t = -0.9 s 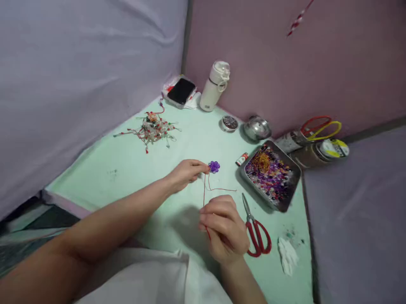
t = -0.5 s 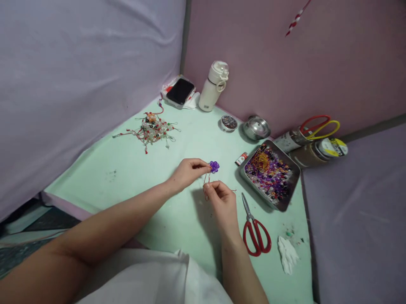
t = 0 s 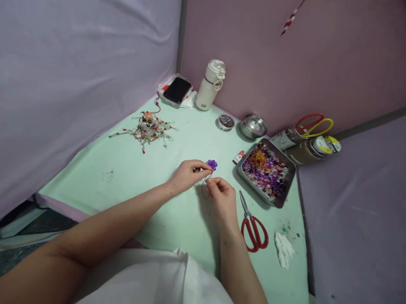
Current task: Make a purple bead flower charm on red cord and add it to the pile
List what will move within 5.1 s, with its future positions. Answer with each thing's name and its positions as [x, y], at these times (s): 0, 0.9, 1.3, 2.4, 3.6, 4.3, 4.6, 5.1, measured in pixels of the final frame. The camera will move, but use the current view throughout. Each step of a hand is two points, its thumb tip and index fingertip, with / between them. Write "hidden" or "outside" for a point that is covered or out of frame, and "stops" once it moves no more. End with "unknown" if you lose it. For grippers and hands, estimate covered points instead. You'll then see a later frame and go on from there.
red cord with a dark bead: [205, 182] [208, 176] [209, 176] [224, 184] [215, 184] [214, 177] [214, 176] [209, 177]
left hand: [211, 172]/[213, 172] [211, 172]/[213, 173] [211, 173]/[213, 173] [213, 188]/[215, 190] [215, 179]/[216, 179] [215, 178]/[217, 175] [215, 176]/[216, 175] [211, 169]/[213, 167]
right hand: [208, 178]/[209, 188] [209, 177]/[209, 182] [210, 175]/[210, 181] [262, 176]/[260, 177] [236, 175]/[235, 173] [219, 175]/[220, 174] [217, 177]/[215, 179] [220, 177]/[218, 180]

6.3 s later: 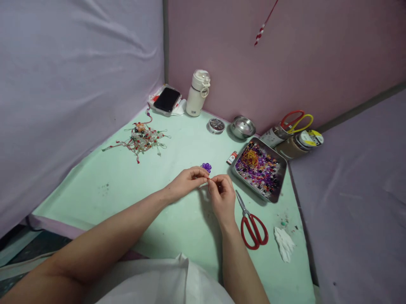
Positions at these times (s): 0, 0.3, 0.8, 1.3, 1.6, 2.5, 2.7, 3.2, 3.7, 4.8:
red cord with a dark bead: [208, 181] [209, 180] [207, 180] [215, 186] [227, 192] [229, 189] [228, 186] [229, 184] [213, 176] [206, 177]
left hand: [208, 180]/[209, 181] [205, 177]/[207, 178] [203, 174]/[204, 176] [202, 179]/[201, 181] [206, 187]/[206, 190] [208, 179]/[211, 179] [206, 170]/[210, 173] [202, 165]/[207, 168] [185, 160]/[184, 159] [182, 163]/[186, 154]
right hand: [211, 180]/[211, 184] [218, 179]/[218, 183] [214, 182]/[213, 188] [233, 191]/[236, 194] [260, 196]/[263, 198] [258, 203]/[259, 199] [256, 201]/[254, 204] [267, 203]/[264, 206] [252, 192]/[249, 196] [236, 179]/[236, 184]

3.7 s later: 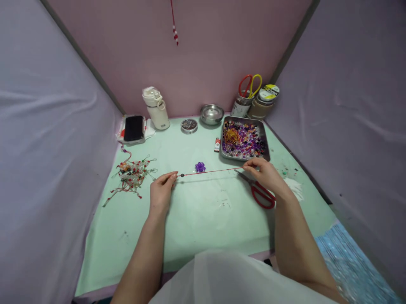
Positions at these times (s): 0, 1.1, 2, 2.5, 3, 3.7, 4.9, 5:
red cord with a dark bead: [207, 171] [201, 177] [199, 171] [194, 177] [194, 175] stops
left hand: [177, 173]/[177, 172] [176, 177]/[175, 168] [205, 171]/[206, 172] [192, 166]/[192, 168] [194, 168]/[195, 170] [192, 166]/[193, 168] [194, 171]/[196, 172] [194, 170]/[196, 172]
right hand: [245, 166]/[245, 170] [226, 164]/[228, 168] [210, 168]/[211, 171] [202, 172]/[200, 159] [201, 168]/[199, 162] [202, 168]/[201, 158] [200, 173]/[198, 162] [200, 173]/[198, 162]

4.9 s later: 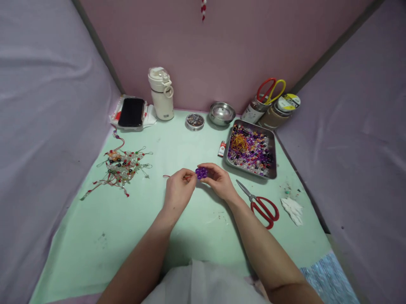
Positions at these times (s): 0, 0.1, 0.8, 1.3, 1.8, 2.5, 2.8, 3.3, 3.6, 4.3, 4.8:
red cord with a dark bead: [192, 179] [193, 178] [195, 184] [195, 185] [195, 181] [198, 187] [198, 184] [203, 183] [218, 175] [212, 178] [207, 178]
left hand: [194, 176]/[196, 178] [195, 176]/[196, 178] [194, 170]/[196, 172] [192, 172]/[193, 167] [195, 172]/[194, 170] [198, 168]/[197, 167] [195, 166]/[198, 166] [197, 166]/[199, 166] [208, 183]/[208, 171] [186, 179]/[190, 172] [188, 176]/[189, 179]
right hand: [201, 180]/[200, 167] [201, 180]/[200, 167] [201, 177]/[202, 166] [201, 178]/[201, 167] [200, 179]/[200, 167] [199, 180]/[198, 170] [199, 182]/[201, 164] [206, 172]/[204, 175] [233, 170]/[231, 172] [236, 178]/[231, 172] [208, 177]/[207, 180]

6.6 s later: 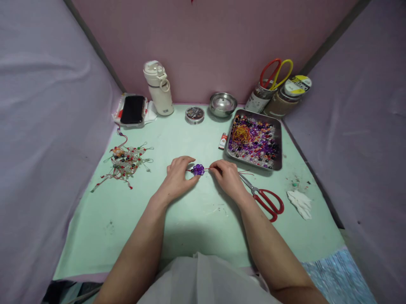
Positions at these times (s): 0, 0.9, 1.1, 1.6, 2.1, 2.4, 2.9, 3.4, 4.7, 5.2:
red cord with a dark bead: [207, 169] [205, 170] [207, 169] [215, 170] [214, 171] [214, 171] [206, 170] stops
left hand: [197, 175]/[196, 162] [198, 172]/[201, 165] [199, 173]/[201, 165] [200, 175]/[204, 169] [197, 172]/[202, 167] [197, 173]/[200, 165] [233, 179]/[234, 167] [224, 171]/[226, 171] [227, 174]/[229, 175] [228, 174]/[231, 164]
right hand: [212, 168]/[210, 171] [209, 170]/[206, 171] [217, 168]/[214, 169] [237, 168]/[232, 172] [239, 171]/[235, 175] [240, 172]/[235, 176] [234, 174]/[229, 179] [225, 175]/[224, 180] [237, 171]/[233, 176] [240, 167]/[236, 172]

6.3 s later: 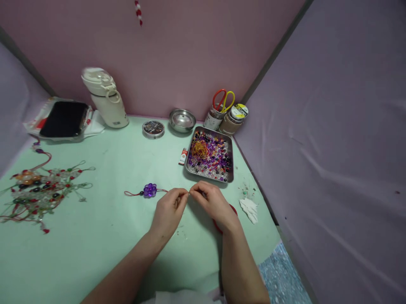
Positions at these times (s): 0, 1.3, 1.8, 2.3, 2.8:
small bead: hidden hidden [215, 164] [190, 183] [187, 186]
left hand: [187, 195]/[188, 195] [183, 194]/[186, 196] [182, 193]/[184, 194] stops
right hand: [192, 192]/[190, 196] [203, 167]/[201, 169] [217, 166]/[214, 165] [193, 186]/[194, 180] [190, 187]/[191, 182]

